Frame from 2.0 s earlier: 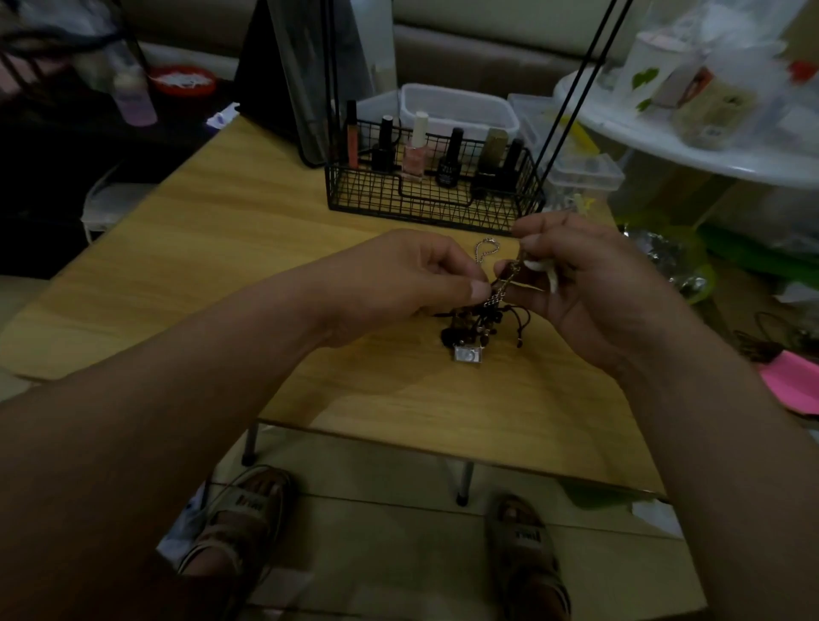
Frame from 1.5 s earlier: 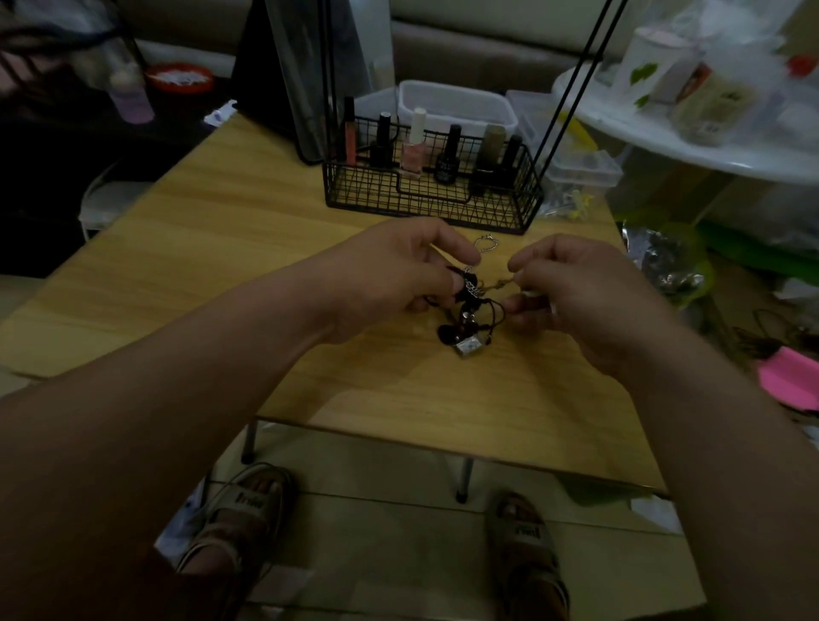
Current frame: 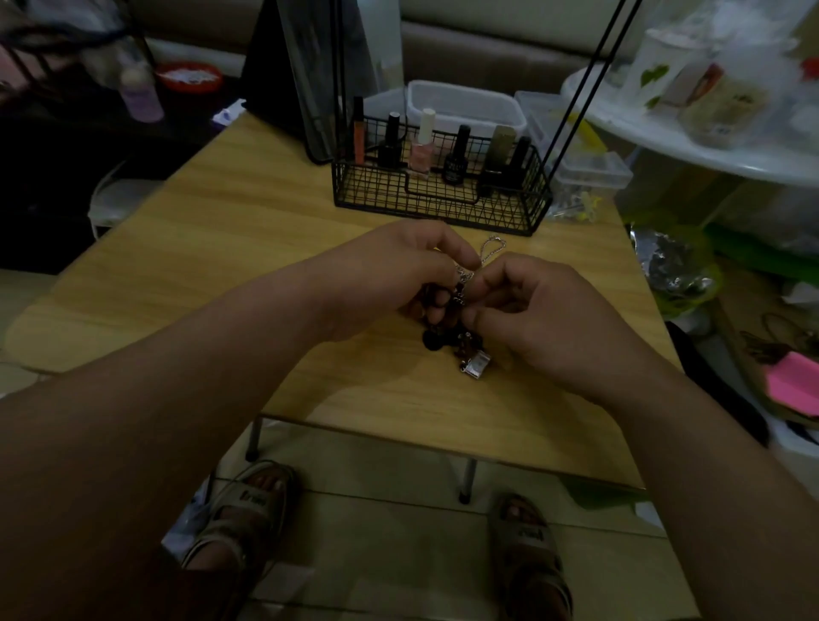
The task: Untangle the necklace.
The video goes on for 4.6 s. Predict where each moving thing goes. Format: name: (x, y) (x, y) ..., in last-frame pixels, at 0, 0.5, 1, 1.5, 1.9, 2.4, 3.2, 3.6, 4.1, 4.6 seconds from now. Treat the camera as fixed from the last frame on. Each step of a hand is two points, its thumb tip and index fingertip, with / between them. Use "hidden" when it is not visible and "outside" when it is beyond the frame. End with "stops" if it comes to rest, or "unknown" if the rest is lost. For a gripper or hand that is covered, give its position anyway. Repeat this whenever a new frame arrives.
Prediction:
tangled bundle of black cord jewelry with charms: (452, 328) (447, 323) (444, 320) (459, 324) (466, 322) (477, 331) (479, 304) (463, 311) (463, 314) (446, 302)
silver chain necklace with brown pendant: (471, 269) (469, 268) (457, 275) (481, 279) hidden hidden (513, 276) (510, 295) (516, 282) hidden
left hand: (448, 277)/(474, 269) (442, 273)/(468, 264) (437, 267)/(464, 260) (444, 269)/(469, 260) (450, 274)/(470, 262) (461, 285)/(473, 289) (443, 266)/(454, 280) (421, 268)/(427, 271) (452, 297)/(454, 257) (445, 308)/(450, 280)
right hand: (468, 316)/(467, 298) (461, 301)/(459, 297) (457, 295)/(459, 290) (497, 268)/(493, 277) (483, 267)/(482, 288) (482, 244)/(476, 280) (569, 204)/(547, 191) (574, 226)/(550, 230) (548, 240)/(561, 225) (462, 295)/(457, 295)

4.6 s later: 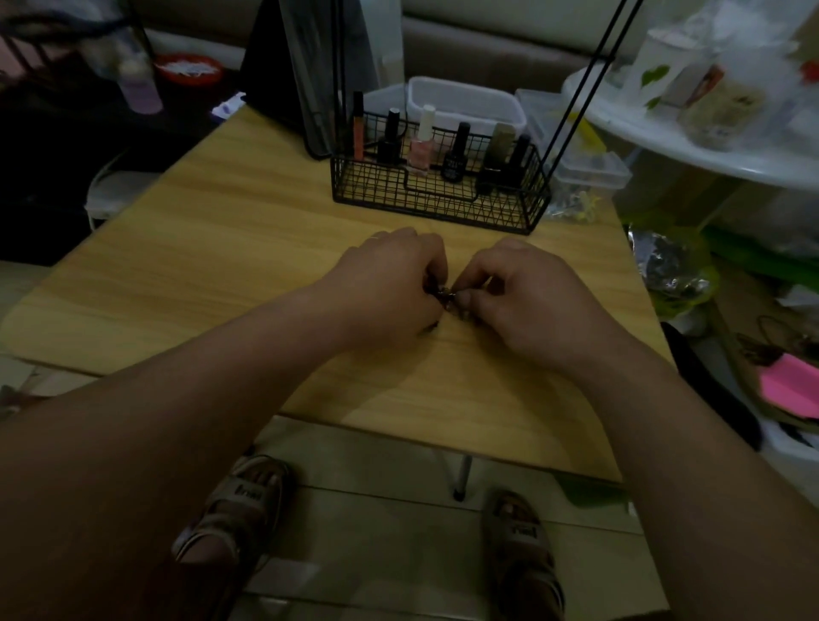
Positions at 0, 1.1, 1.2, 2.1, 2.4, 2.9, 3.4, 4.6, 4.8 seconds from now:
tangled bundle of black cord jewelry with charms: (443, 300) (420, 304) (413, 296) (412, 311) (417, 314) (429, 299) (415, 297) (446, 272) (450, 268)
silver chain necklace with brown pendant: hidden (469, 279) (470, 278) hidden hidden (499, 305) hidden (509, 320) (512, 319)
left hand: (442, 306)/(447, 277) (435, 269)/(467, 278) (436, 263)/(469, 270) (450, 236)/(471, 262) (447, 266)/(461, 294) (444, 287)/(462, 274) (434, 278)/(454, 275) (437, 265)/(450, 247) (449, 252)/(459, 255)
right hand: (459, 293)/(454, 292) (487, 254)/(492, 262) (485, 252)/(491, 264) (451, 314)/(448, 296) (461, 300)/(464, 302) (489, 276)/(486, 276) (480, 297)/(468, 277) (471, 279)/(463, 274) (477, 265)/(470, 273)

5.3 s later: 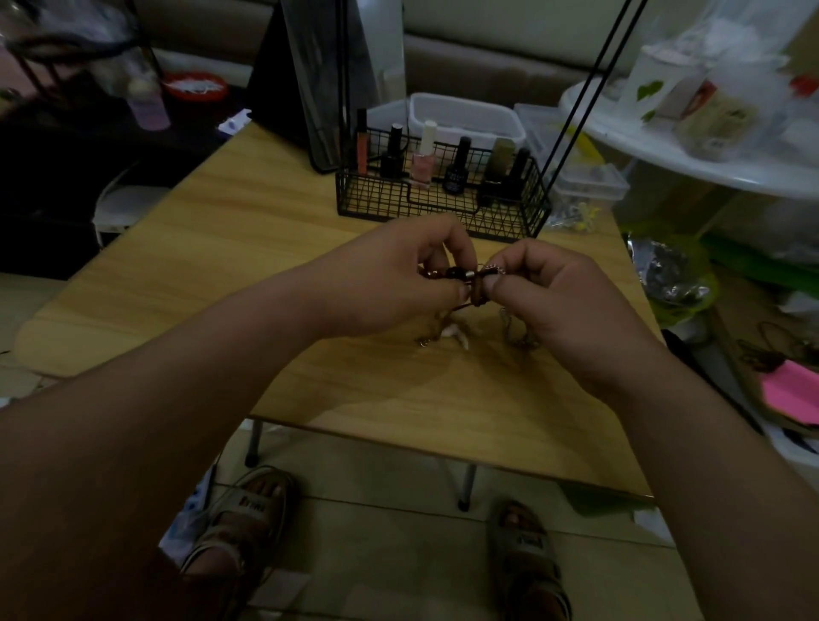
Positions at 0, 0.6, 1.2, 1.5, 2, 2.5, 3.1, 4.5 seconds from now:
tangled bundle of black cord jewelry with charms: (461, 284) (465, 297) (437, 300) (433, 308) (450, 328) (422, 321) (446, 342) (446, 342)
silver chain necklace with brown pendant: (514, 329) (518, 335) (520, 335) (519, 335) (520, 324) (537, 318) (559, 254) (584, 348)
left hand: (468, 294)/(472, 274) (463, 271)/(459, 281) (448, 253)/(451, 254) (453, 257)/(455, 275) (460, 291)/(423, 287) (437, 276)/(413, 275) (516, 284)/(519, 303) (513, 277)/(500, 301)
right hand: (484, 279)/(484, 283) (494, 279)/(484, 276) (488, 274)/(485, 286) (500, 266)/(489, 284) (535, 243)/(533, 263) (566, 188)/(546, 204) (673, 120)/(653, 125) (589, 357)/(562, 354)

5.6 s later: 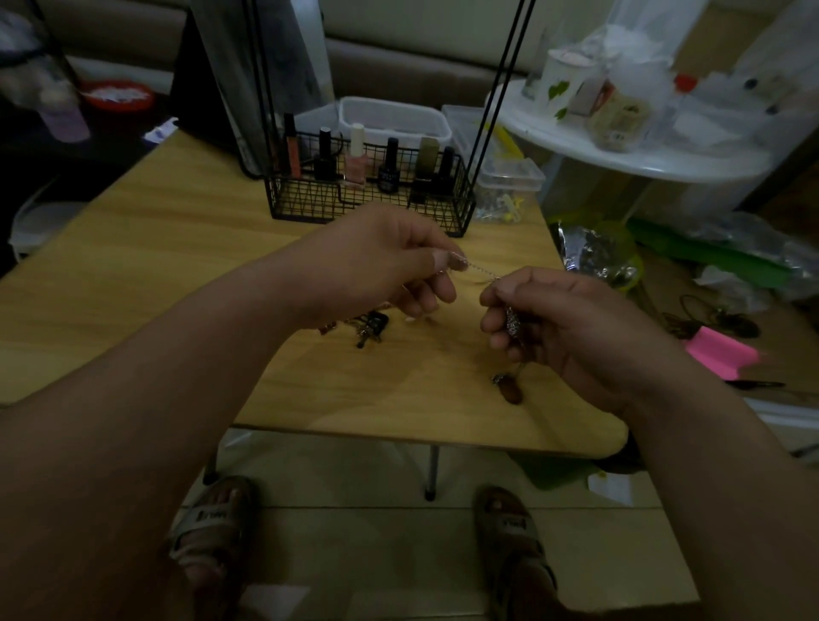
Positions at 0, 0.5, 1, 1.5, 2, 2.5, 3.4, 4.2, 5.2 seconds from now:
silver chain necklace with brown pendant: (507, 315) (500, 312) (508, 316) (514, 296) (513, 294) (503, 296) (495, 293) (487, 295) (482, 303)
left hand: (440, 259)/(459, 271) (472, 224)/(470, 261) (463, 240)/(512, 257) (491, 260)/(480, 268) (493, 279)/(483, 314) (498, 290)/(495, 292) (491, 285)/(497, 282) (472, 277)/(478, 276) (468, 295)/(473, 283)
right hand: (499, 292)/(481, 304) (499, 302)/(479, 318) (519, 299)/(497, 314) (518, 286)/(505, 271) (517, 280)/(513, 263) (511, 281)/(515, 261) (515, 276)/(509, 285) (506, 284)/(504, 290) (491, 294)/(486, 302)

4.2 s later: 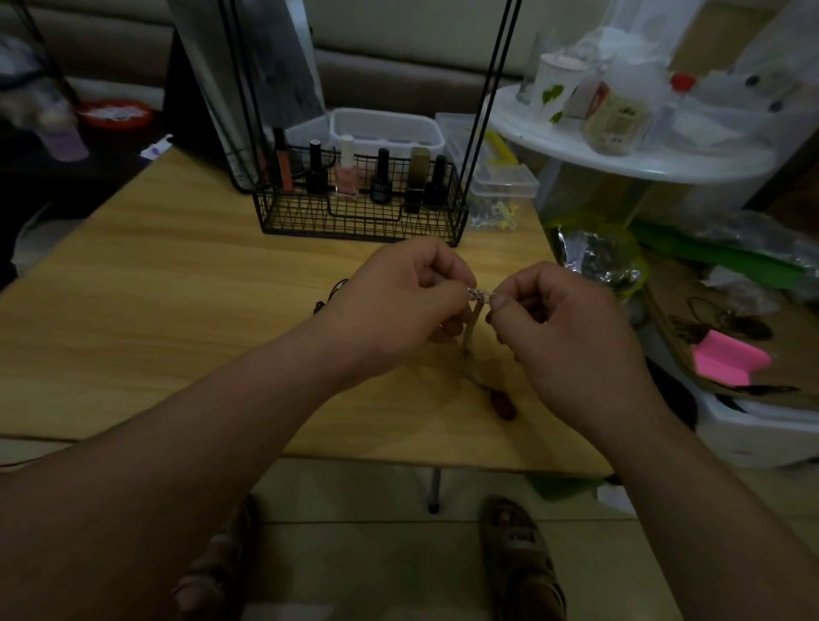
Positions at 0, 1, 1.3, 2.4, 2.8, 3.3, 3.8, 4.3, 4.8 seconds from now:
silver chain necklace with brown pendant: (476, 310) (471, 318) (469, 321) (484, 317) (484, 373) (486, 351) (463, 327) (510, 273) (522, 257)
left hand: (461, 291)/(466, 290) (457, 310)/(462, 297) (452, 311)/(459, 302) (455, 340)/(462, 346) (410, 226)/(415, 254) (477, 309)/(478, 321) (453, 258)/(460, 265) (465, 309)/(475, 326) (423, 265)/(388, 325)
right hand: (496, 298)/(493, 304) (481, 308)/(475, 316) (487, 307)/(478, 317) (528, 283)/(532, 270) (500, 322)/(480, 304) (516, 292)/(497, 275) (457, 340)/(453, 358) (565, 234)/(528, 273) (592, 226)/(576, 251)

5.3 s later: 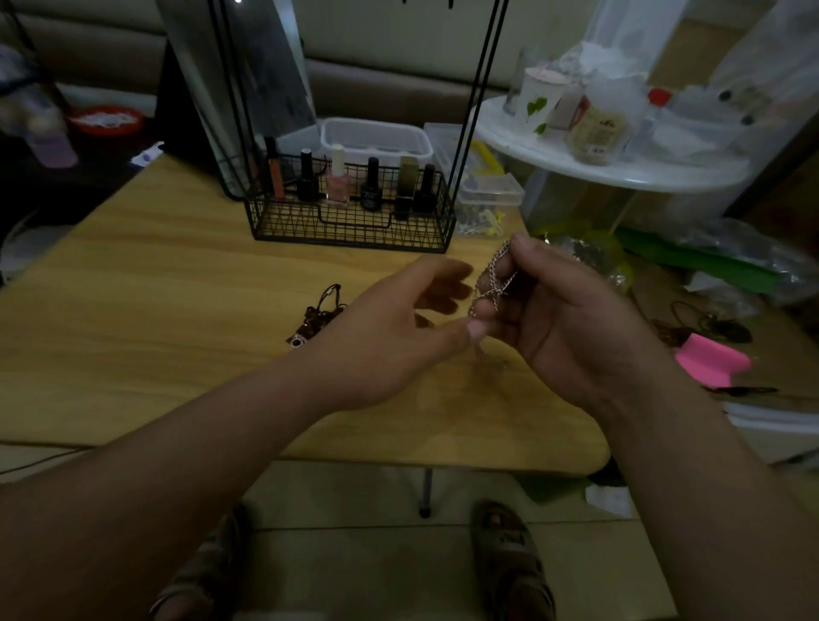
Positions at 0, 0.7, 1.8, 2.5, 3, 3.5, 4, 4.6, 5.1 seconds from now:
silver chain necklace with brown pendant: (493, 286) (441, 264) (472, 290) (474, 318) (465, 315) (470, 322) (460, 320) (453, 350) (464, 345)
left hand: (482, 327)/(476, 281) (411, 259)/(415, 271) (393, 267)/(387, 289) (447, 319)/(475, 330) (455, 327)/(468, 327) (460, 324)/(464, 336) (453, 322)/(449, 333) (455, 329)/(451, 340) (471, 320)/(469, 329)
right hand: (512, 242)/(497, 270) (536, 250)/(544, 281) (564, 237)/(576, 269) (548, 242)/(537, 262) (481, 309)/(484, 293) (473, 324)/(468, 328) (460, 324)/(458, 323) (461, 336)/(460, 338) (492, 315)/(477, 319)

